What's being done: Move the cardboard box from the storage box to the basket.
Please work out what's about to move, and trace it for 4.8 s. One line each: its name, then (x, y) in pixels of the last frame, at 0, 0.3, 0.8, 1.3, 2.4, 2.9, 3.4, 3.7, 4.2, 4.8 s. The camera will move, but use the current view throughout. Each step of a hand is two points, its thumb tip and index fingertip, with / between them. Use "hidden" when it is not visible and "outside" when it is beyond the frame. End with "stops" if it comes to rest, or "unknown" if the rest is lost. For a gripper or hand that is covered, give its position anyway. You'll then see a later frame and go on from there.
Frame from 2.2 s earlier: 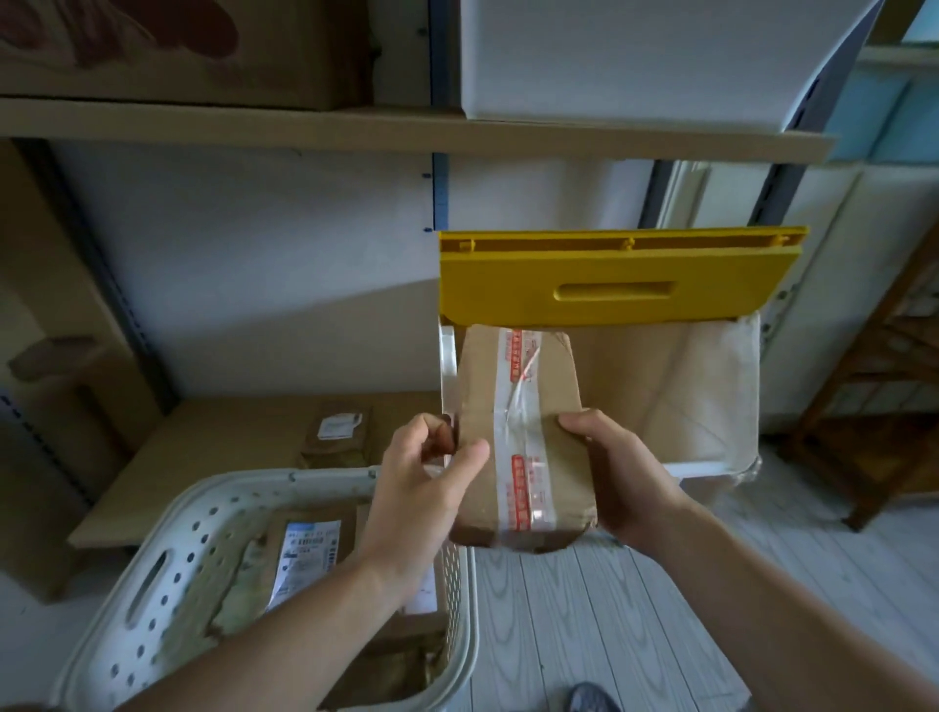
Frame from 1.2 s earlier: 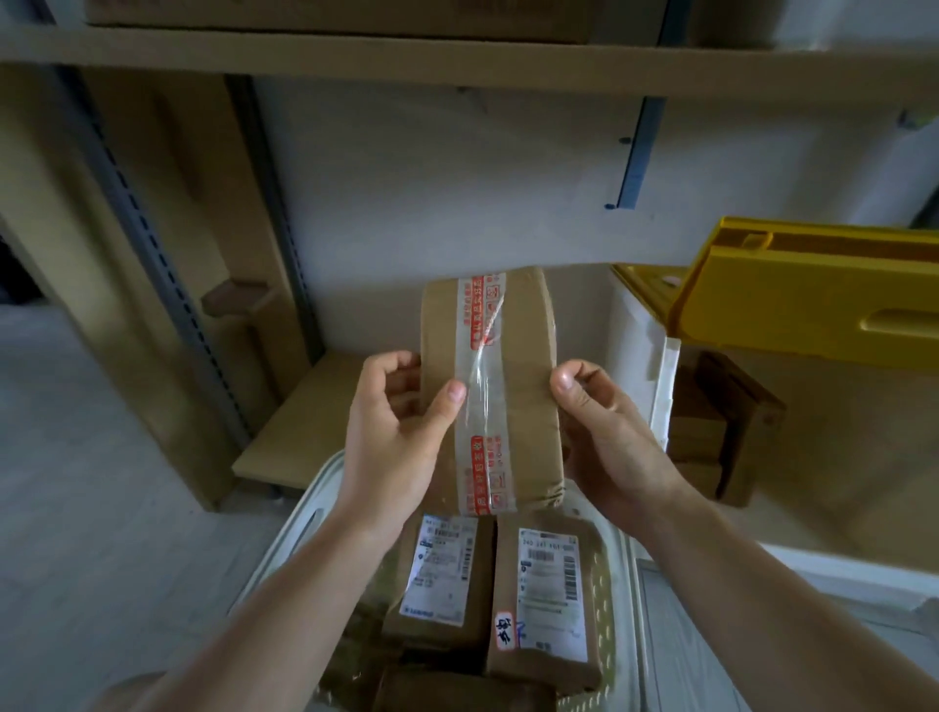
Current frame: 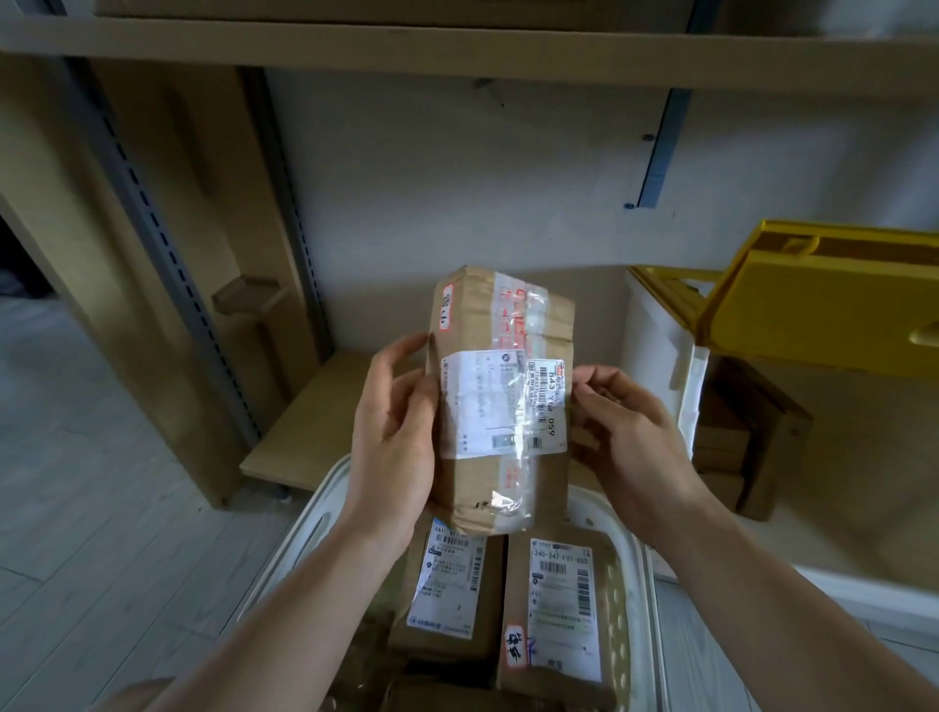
cardboard box with red-printed tape: (502, 399) (503, 409) (475, 381) (472, 392) (365, 514) (368, 535) (371, 538) (374, 557) (390, 545) (390, 545)
left hand: (437, 375)/(440, 342) (466, 378)/(449, 351) (439, 373)/(358, 310) (374, 370)/(367, 375) (349, 550)/(305, 535) (373, 592)/(376, 526) (370, 568)/(368, 546) (391, 491)/(391, 477) (513, 444)/(505, 391) (760, 492)/(754, 434)
right hand: (573, 389)/(563, 388) (567, 397)/(566, 394) (510, 462)/(523, 398) (565, 377)/(572, 377) (401, 470)/(400, 436) (377, 543)/(375, 501) (410, 537)/(387, 508) (449, 514)/(428, 483) (562, 476)/(561, 411) (830, 521)/(821, 455)

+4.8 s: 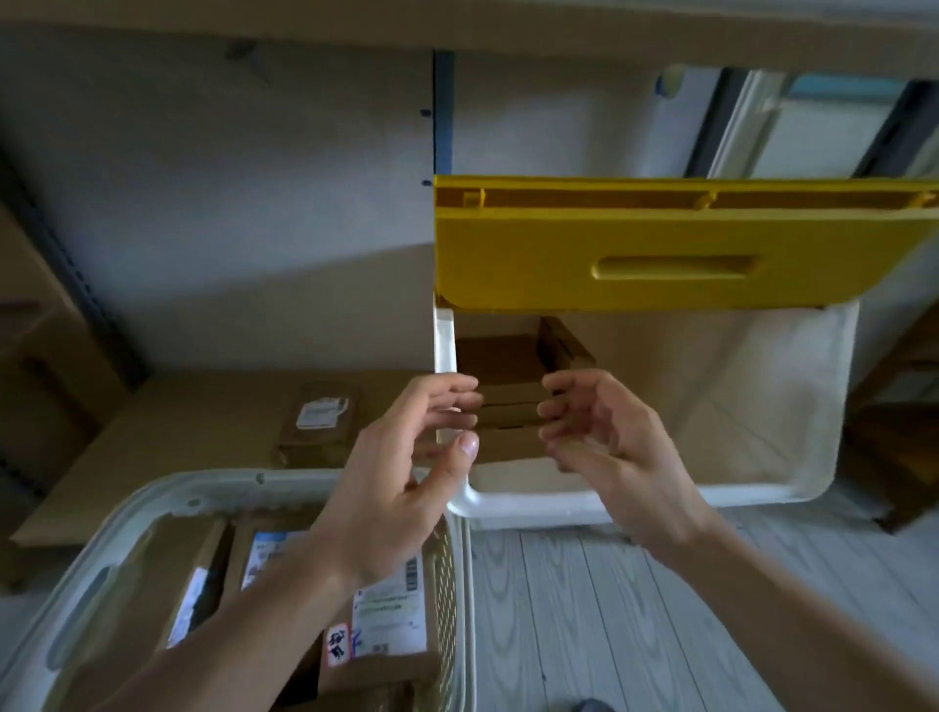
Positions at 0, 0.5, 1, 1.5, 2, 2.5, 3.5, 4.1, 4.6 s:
Wacom tablet cardboard box: (566, 349) (566, 349) (566, 349) (578, 386) (588, 388) (587, 395) (420, 391) (261, 379) (256, 383)
left hand: (478, 439)/(479, 385) (566, 427)/(568, 383) (582, 389)/(593, 366) (579, 353)/(568, 352) (594, 344)/(562, 339) (529, 355)/(521, 333) (200, 344)/(225, 348) (17, 359)/(30, 362) (17, 365)/(41, 359)
right hand: (552, 450)/(544, 393) (637, 431)/(634, 386) (597, 392)/(596, 357) (612, 380)/(606, 343) (627, 392)/(620, 364) (642, 385)/(648, 368) (556, 370)/(514, 358) (413, 312)/(346, 327) (398, 321)/(347, 339)

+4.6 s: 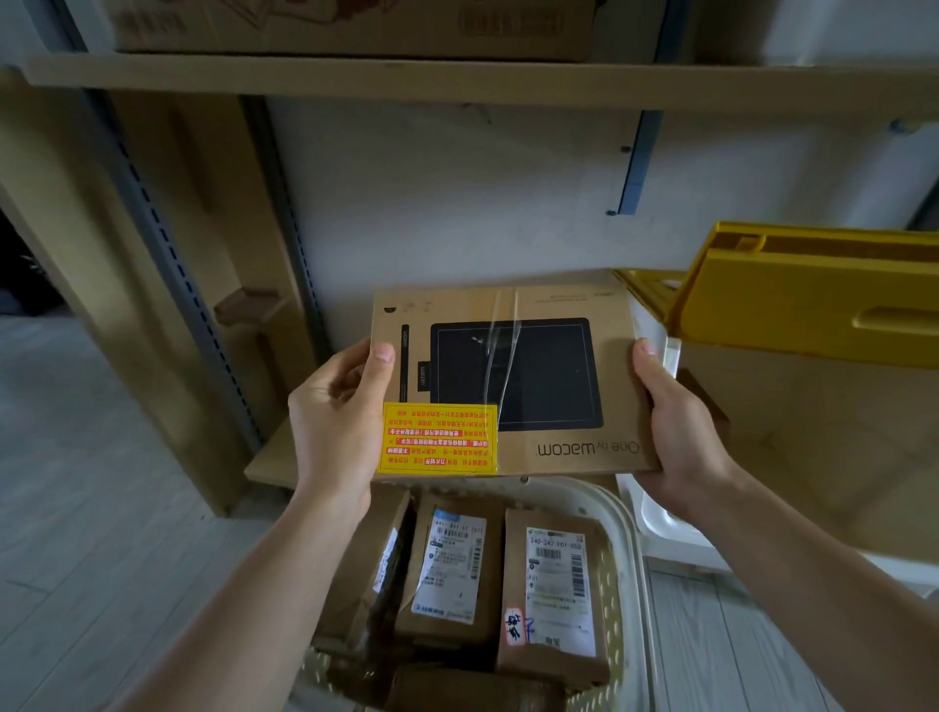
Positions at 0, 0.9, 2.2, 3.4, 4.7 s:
Wacom tablet cardboard box: (508, 379) (527, 420) (484, 375) (523, 360) (509, 343)
left hand: (387, 343)/(388, 340) (506, 365)/(507, 346) (383, 335)/(417, 329) (423, 368)/(420, 358) (420, 368)/(415, 324)
right hand: (641, 342)/(588, 352) (523, 367)/(488, 381) (576, 358)/(572, 346) (633, 330)/(655, 303) (574, 388)/(591, 319)

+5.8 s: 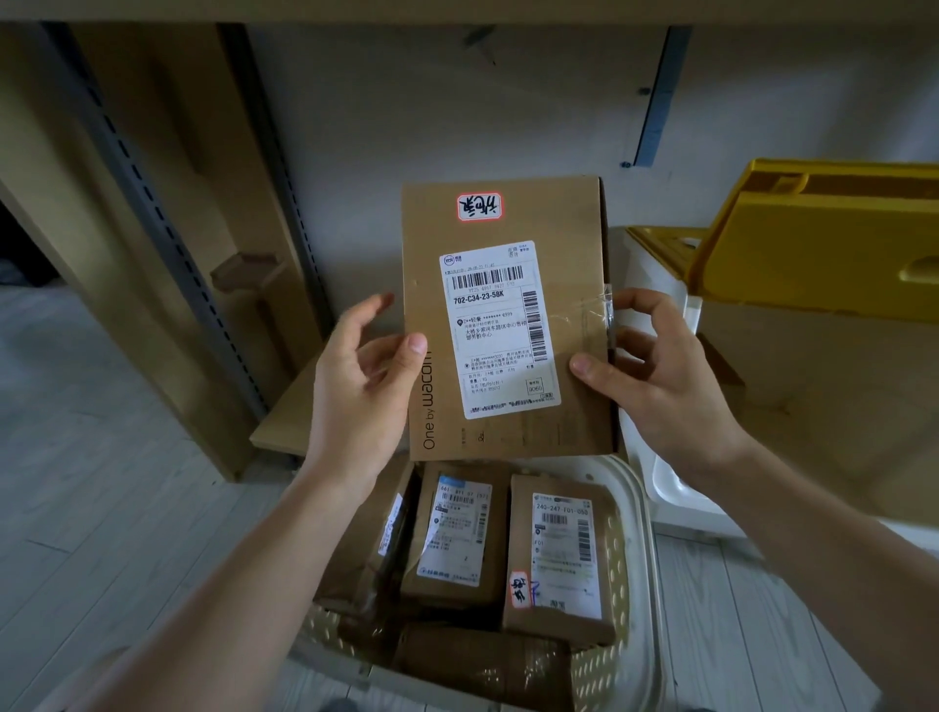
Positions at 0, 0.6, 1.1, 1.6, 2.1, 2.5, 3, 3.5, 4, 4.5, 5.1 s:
Wacom tablet cardboard box: (508, 320) (459, 468) (398, 521) (391, 532) (410, 548) stops
flat cardboard box with handwriting: (719, 370) (719, 370) (719, 370) (719, 370) (719, 370) (719, 370) (719, 370) (719, 370) (709, 363) (726, 363) (838, 390)
left hand: (416, 338)/(396, 294) (412, 435)/(390, 399) (388, 514)/(382, 462) (390, 520)/(382, 451) (447, 451)/(462, 393) (596, 434)/(620, 379) (790, 432)/(832, 390) (751, 376)/(714, 356) (739, 379)/(701, 365) (719, 367)/(681, 357) (778, 381)/(777, 370)
right hand: (574, 359)/(601, 305) (513, 480)/(520, 440) (441, 539)/(465, 473) (434, 543)/(466, 499) (497, 460)/(492, 387) (650, 421)/(650, 363) (845, 427)/(852, 388) (780, 399)/(778, 372) (732, 371)/(738, 375) (776, 357)/(767, 368) (895, 387)/(877, 385)

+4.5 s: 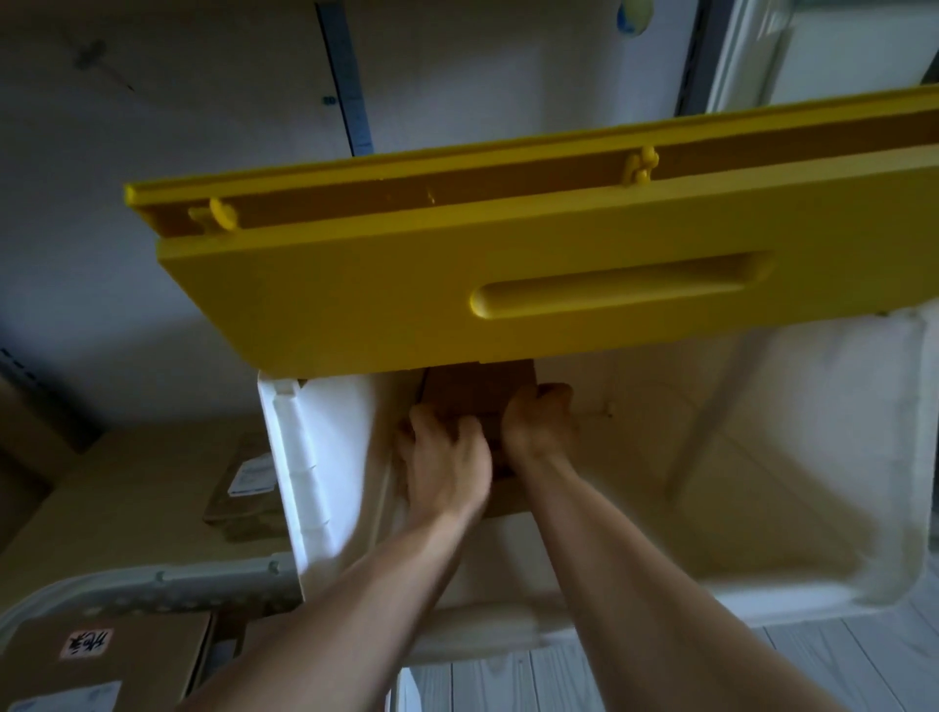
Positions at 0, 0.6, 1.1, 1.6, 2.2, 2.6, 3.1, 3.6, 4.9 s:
flat cardboard box with handwriting: (478, 404) (516, 457) (416, 611) outside outside outside outside outside outside
left hand: (459, 416)/(432, 407) (440, 463)/(435, 449) (232, 585)/(239, 544) outside outside outside outside outside outside
right hand: (536, 380)/(539, 391) (594, 426)/(599, 414) (617, 496)/(625, 503) outside/(303, 688) (26, 545)/(69, 501) outside outside outside (33, 495)/(122, 366)

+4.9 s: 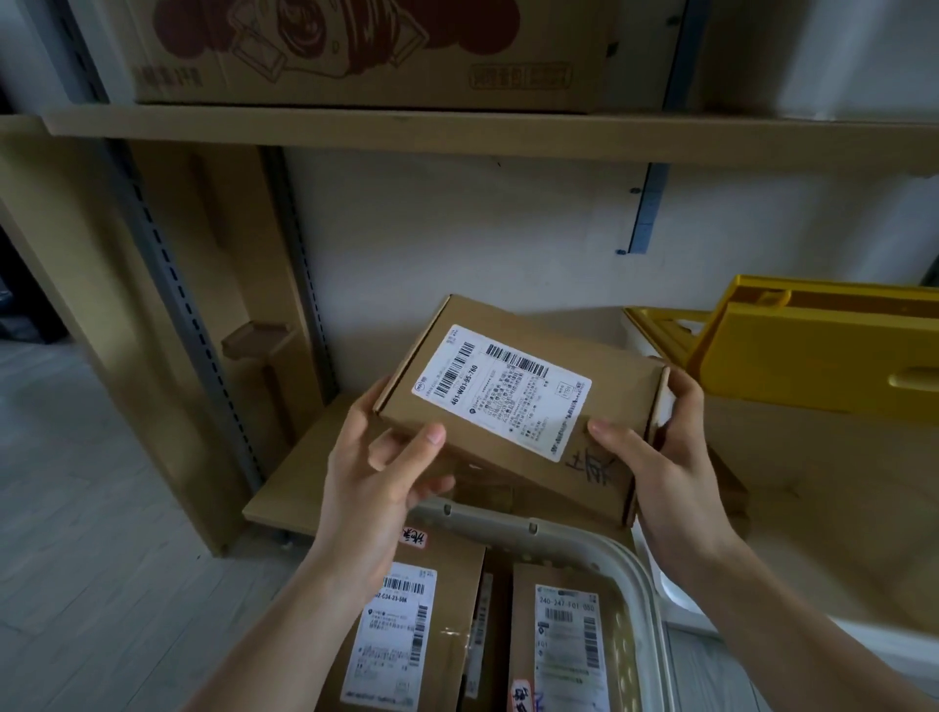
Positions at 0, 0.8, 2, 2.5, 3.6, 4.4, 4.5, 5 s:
flat cardboard box with handwriting: (521, 408) (514, 419) (553, 662) (566, 671) (599, 636) stops
small plain brown cardboard box: (729, 499) (729, 499) (729, 499) (729, 499) (729, 499) (729, 499) (729, 499) (718, 464)
left hand: (447, 434)/(418, 391) (471, 454)/(439, 392) (516, 665)/(510, 615) (522, 661)/(526, 616) (629, 537)/(642, 488) (770, 499)/(725, 461) (765, 499)/(725, 471) (726, 489)/(687, 471)
right hand: (594, 421)/(640, 361) (564, 459)/(601, 465) (583, 702)/(561, 610) (591, 699)/(568, 611) (665, 557)/(674, 484) (800, 518)/(812, 480) (780, 514)/(791, 481) (736, 494)/(742, 491)

